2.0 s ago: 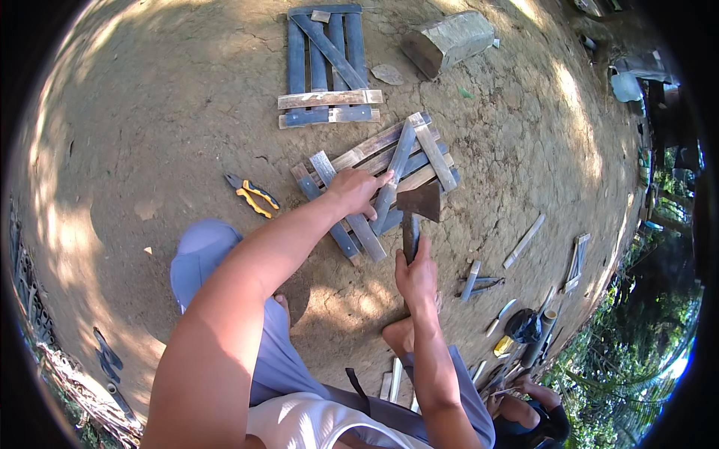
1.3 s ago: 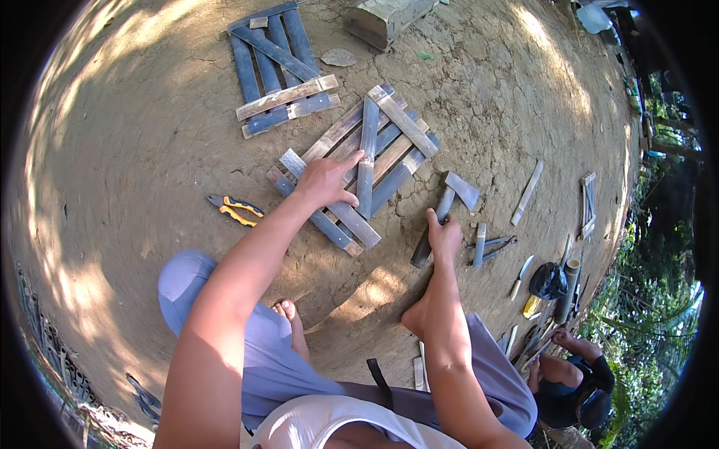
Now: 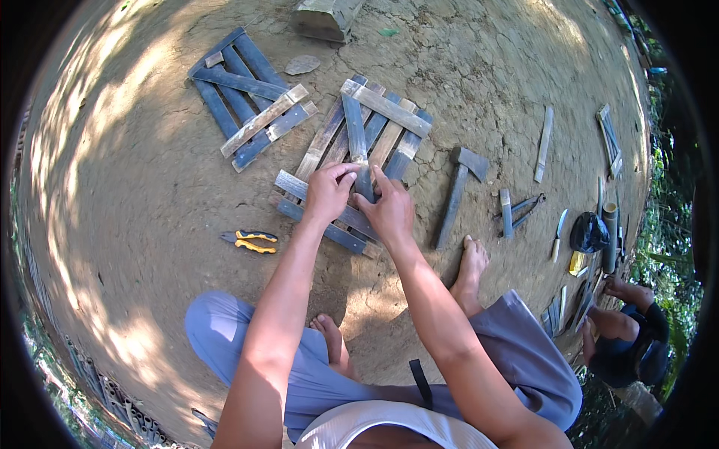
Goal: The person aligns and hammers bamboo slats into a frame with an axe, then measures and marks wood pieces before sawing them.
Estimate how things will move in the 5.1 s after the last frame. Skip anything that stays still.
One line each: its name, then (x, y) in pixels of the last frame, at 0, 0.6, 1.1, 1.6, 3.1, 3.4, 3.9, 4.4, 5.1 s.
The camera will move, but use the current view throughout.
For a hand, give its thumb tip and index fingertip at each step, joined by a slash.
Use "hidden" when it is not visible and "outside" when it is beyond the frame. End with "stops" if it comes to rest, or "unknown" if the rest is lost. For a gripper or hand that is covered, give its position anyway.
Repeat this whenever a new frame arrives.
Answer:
axe with dark handle: (458, 185) (458, 185) (458, 185) (458, 185) (391, 195) (394, 183) (392, 186) (410, 211) (396, 195)
left hand: (352, 176)/(355, 167) (357, 180)/(355, 170) (360, 181)/(358, 174) (362, 182)/(358, 177) (369, 182)/(355, 175) (362, 181)/(354, 169) (366, 113)/(334, 96) (366, 113)/(340, 94) (370, 112)/(343, 92)
right hand: (358, 199)/(374, 168) (358, 195)/(372, 173) (356, 194)/(369, 173) (377, 191)/(389, 170) (387, 211)/(397, 192) (376, 197)/(393, 184) (373, 201)/(388, 194) (396, 224)/(408, 213) (395, 217)/(406, 201)

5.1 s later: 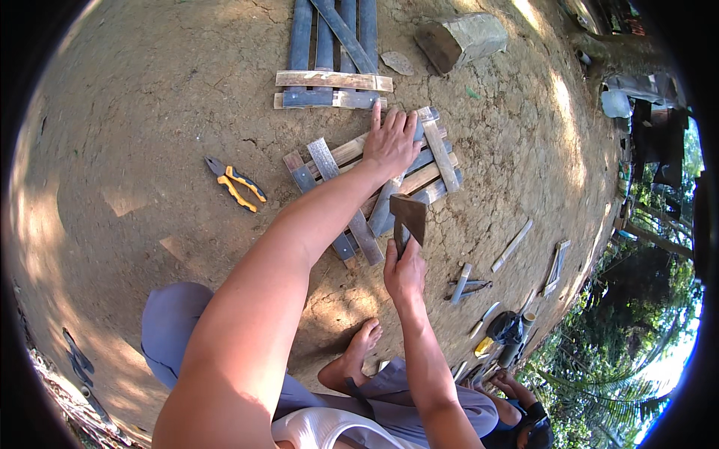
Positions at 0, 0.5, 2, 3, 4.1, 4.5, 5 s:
axe with dark handle: (406, 227) (422, 227) (402, 221) (463, 244) stops
bamboo slat frame with dark and tan slats: (376, 183) (378, 184) (377, 184) (309, 148) (349, 212) stops
left hand: (418, 144)/(410, 112) (418, 143)/(409, 112) (417, 141)/(412, 112) (257, 83)/(241, 123) (376, 189)/(366, 166) (379, 205)/(377, 183) (379, 196)/(381, 186)
right hand: (393, 244)/(407, 235) (408, 241)/(423, 230) (403, 236)/(414, 225) (408, 191)/(410, 186) (417, 180)/(417, 178) (392, 182)/(393, 178) (391, 192)/(392, 189)

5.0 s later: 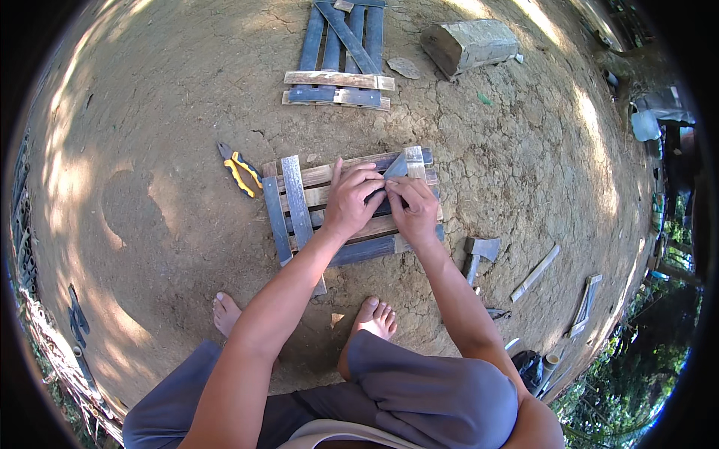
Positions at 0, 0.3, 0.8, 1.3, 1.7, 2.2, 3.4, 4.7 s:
axe with dark handle: (474, 259) (474, 259) (473, 276) (410, 206) (409, 197) (412, 201) (430, 229) (416, 232)
right hand: (391, 188)/(391, 184) (407, 202)/(404, 190) (470, 268)/(477, 268) (404, 224)/(417, 201) (404, 218)/(418, 197) (406, 217)/(422, 200) (410, 237)/(428, 220) (408, 246)/(426, 222)

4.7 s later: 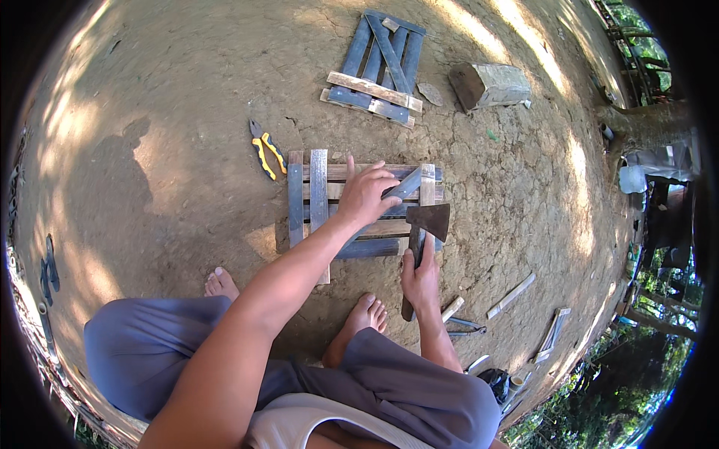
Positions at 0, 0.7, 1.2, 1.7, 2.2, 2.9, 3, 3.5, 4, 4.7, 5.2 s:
axe with dark handle: (419, 239) (423, 217) (447, 224) (459, 225) (417, 222) (425, 212) (410, 211) (497, 277) (470, 288) (444, 247) (470, 257)
bamboo slat frame with dark and tan slats: (363, 211) (361, 213) (360, 211) (363, 210) (365, 212) (363, 211) (363, 212) (407, 202) (414, 192) (402, 201) (402, 194)
left hand: (397, 201)/(395, 184) (401, 196)/(396, 193) (379, 207)/(370, 164) (379, 209)/(365, 160) (383, 208)/(371, 160) (378, 208)/(364, 159) (379, 208)/(365, 158) (418, 206)/(418, 192) (388, 253)/(402, 223) (388, 235)/(403, 213) (393, 240)/(402, 209)
right hand: (408, 251)/(427, 232) (410, 231)/(423, 215) (426, 234)/(445, 217) (429, 232)/(449, 216) (413, 230)/(430, 216) (407, 227)/(426, 204) (407, 230)/(425, 207) (481, 285)/(499, 274) (455, 298)/(483, 284) (431, 263)/(451, 250) (454, 258)/(477, 248)

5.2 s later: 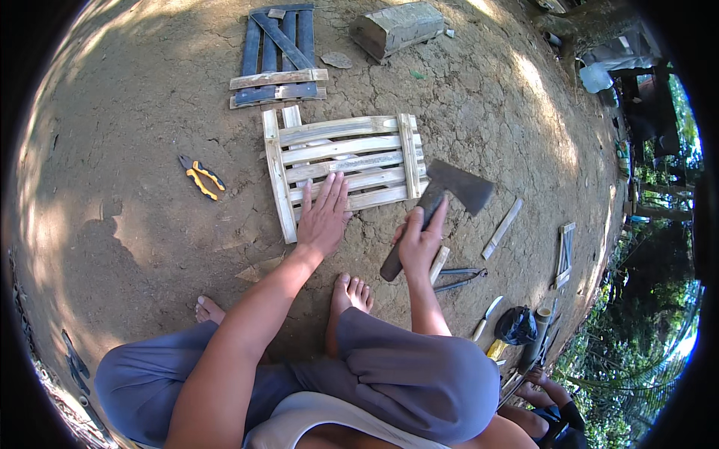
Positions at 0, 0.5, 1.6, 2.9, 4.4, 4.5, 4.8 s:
axe with dark handle: (433, 204) (408, 200) (404, 196) (382, 138) (463, 213) stops
bamboo slat frame with dark and tan slats: (343, 166) (346, 166) (347, 161) (335, 168) (332, 143) (336, 141) (315, 146)
left hand: (352, 214)/(348, 180) (352, 211)/(351, 180) (352, 205)/(350, 175) (308, 194)/(277, 181) (339, 219)/(354, 200) (336, 228)/(349, 208) (268, 151)/(256, 138)
right hand: (415, 211)/(438, 192) (403, 209)/(410, 189) (395, 211)/(407, 195) (374, 166)/(386, 131) (425, 256)/(437, 241) (419, 263)/(431, 248) (461, 334)/(469, 329)

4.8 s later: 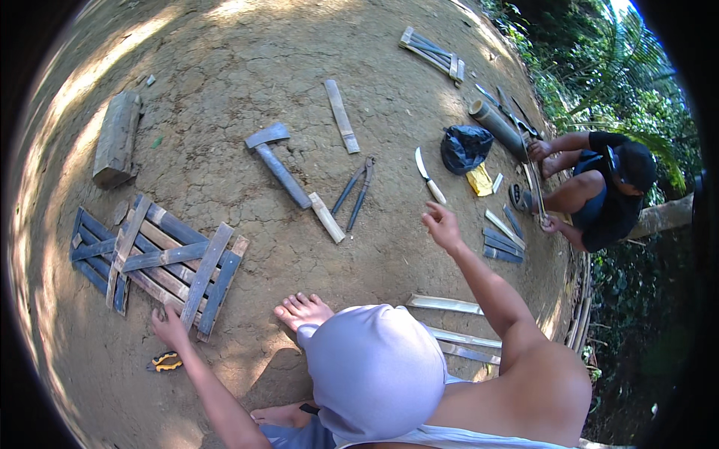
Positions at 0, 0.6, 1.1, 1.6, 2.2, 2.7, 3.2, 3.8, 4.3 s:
bamboo slat frame with dark and tan slats: (174, 264) (171, 269) (140, 288) (136, 392) (100, 211) (167, 188) (129, 189) (139, 182) (116, 176)
thick wooden block: (117, 138) (117, 138) (117, 138) (123, 145) (168, 168) stops
left hand: (161, 307)/(151, 309) (146, 296)/(159, 297) (128, 338)/(138, 327) (135, 433)/(141, 422) (76, 245)/(91, 244) (108, 212)/(112, 218) (102, 212)/(86, 211) (123, 161)/(111, 148) (525, 328)/(570, 313)
right hand: (416, 213)/(420, 200) (466, 116)/(470, 114) (154, 154)/(159, 138) (112, 141)/(139, 132) (177, 98)/(160, 82) (295, 287)/(310, 276) (431, 237)/(369, 194) (429, 301)/(432, 290) (428, 275)/(428, 264)

